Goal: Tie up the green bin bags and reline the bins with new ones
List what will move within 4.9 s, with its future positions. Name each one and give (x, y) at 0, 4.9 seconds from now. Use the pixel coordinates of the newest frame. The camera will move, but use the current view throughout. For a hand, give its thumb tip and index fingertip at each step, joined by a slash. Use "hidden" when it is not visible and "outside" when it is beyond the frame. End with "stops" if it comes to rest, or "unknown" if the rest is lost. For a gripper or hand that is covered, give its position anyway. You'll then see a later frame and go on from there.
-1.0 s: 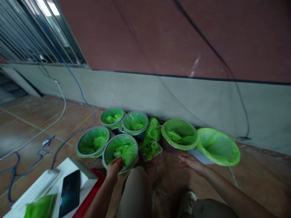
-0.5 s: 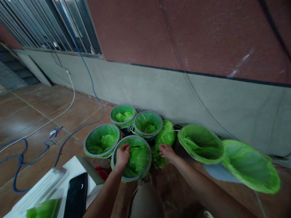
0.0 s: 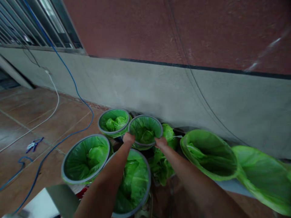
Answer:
dark blue bin: (145, 137) outside
grey bin rim ring: (145, 130) (228, 158)
green drawstring bin bag: (145, 132) outside
left hand: (132, 136)/(132, 137) (187, 197)/(187, 195)

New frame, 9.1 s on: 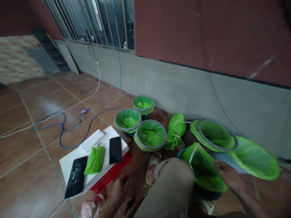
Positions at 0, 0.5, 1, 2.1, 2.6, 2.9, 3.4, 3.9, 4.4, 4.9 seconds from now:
green drawstring bin bag: (202, 168) (203, 166) (201, 167) (207, 165) (205, 161) (205, 160) (210, 156) (216, 157) (213, 164) (211, 160)
right hand: (214, 164)/(213, 162) (215, 163)/(213, 162) (212, 158)/(214, 158) (231, 163)/(223, 161) (239, 167)/(230, 165) (238, 167)/(231, 165) (239, 156)/(234, 154) (237, 151)/(233, 148) (220, 151)/(214, 152) (240, 149)/(231, 148)

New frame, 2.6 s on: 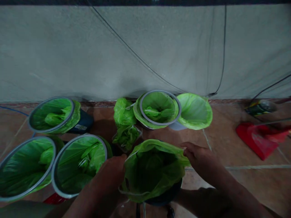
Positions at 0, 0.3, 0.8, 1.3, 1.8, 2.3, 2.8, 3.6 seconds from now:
green drawstring bin bag: (154, 170) (153, 171) (151, 175) (152, 191) (152, 209) (155, 180) (155, 175) (155, 177)
left hand: (127, 163)/(127, 170) (128, 165)/(128, 172) (136, 153)/(132, 164) (163, 158)/(162, 150) (164, 159)/(168, 156) (151, 199)/(143, 176) (142, 162)/(144, 167) (142, 158)/(138, 157)
right hand: (186, 150)/(180, 148) (186, 151)/(180, 147) (181, 151)/(176, 146) (175, 157)/(171, 146) (152, 182)/(150, 175) (176, 154)/(168, 150) (154, 168)/(153, 173) (158, 160)/(155, 159)

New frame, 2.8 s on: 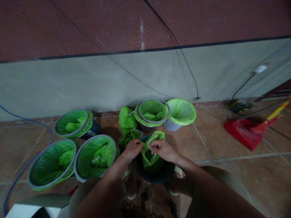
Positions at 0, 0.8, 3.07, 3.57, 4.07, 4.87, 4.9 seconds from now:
green drawstring bin bag: (152, 153) (152, 153) (151, 157) (151, 158) (151, 159) (152, 154) (152, 154)
left hand: (142, 146)/(144, 149) (142, 141)/(139, 142) (154, 137)/(156, 145) (155, 147)/(157, 150) (156, 143)/(158, 141) (143, 141)/(143, 144) (144, 140)/(144, 144)
right hand: (151, 148)/(150, 151) (153, 143)/(151, 143) (159, 150)/(161, 152) (159, 143)/(157, 143) (154, 144)/(153, 145) (167, 135)/(165, 137) (165, 134)/(164, 136)

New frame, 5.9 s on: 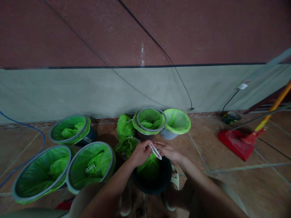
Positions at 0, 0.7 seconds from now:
right hand: (153, 142)/(152, 147) (155, 148)/(153, 149)

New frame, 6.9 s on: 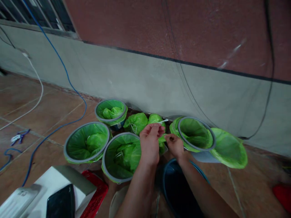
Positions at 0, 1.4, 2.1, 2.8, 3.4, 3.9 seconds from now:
fresh green bin bag: (162, 139) (215, 160) (230, 197) (225, 180) outside (243, 183)
left hand: (160, 123)/(160, 127) (173, 145)/(170, 131) (253, 176)/(237, 170) (202, 157)/(204, 153) outside (228, 206)/(212, 189)
right hand: (162, 136)/(163, 139) (285, 176)/(280, 165) outside/(240, 215) (267, 190)/(253, 184) (236, 187)/(224, 166) (287, 188)/(277, 174)

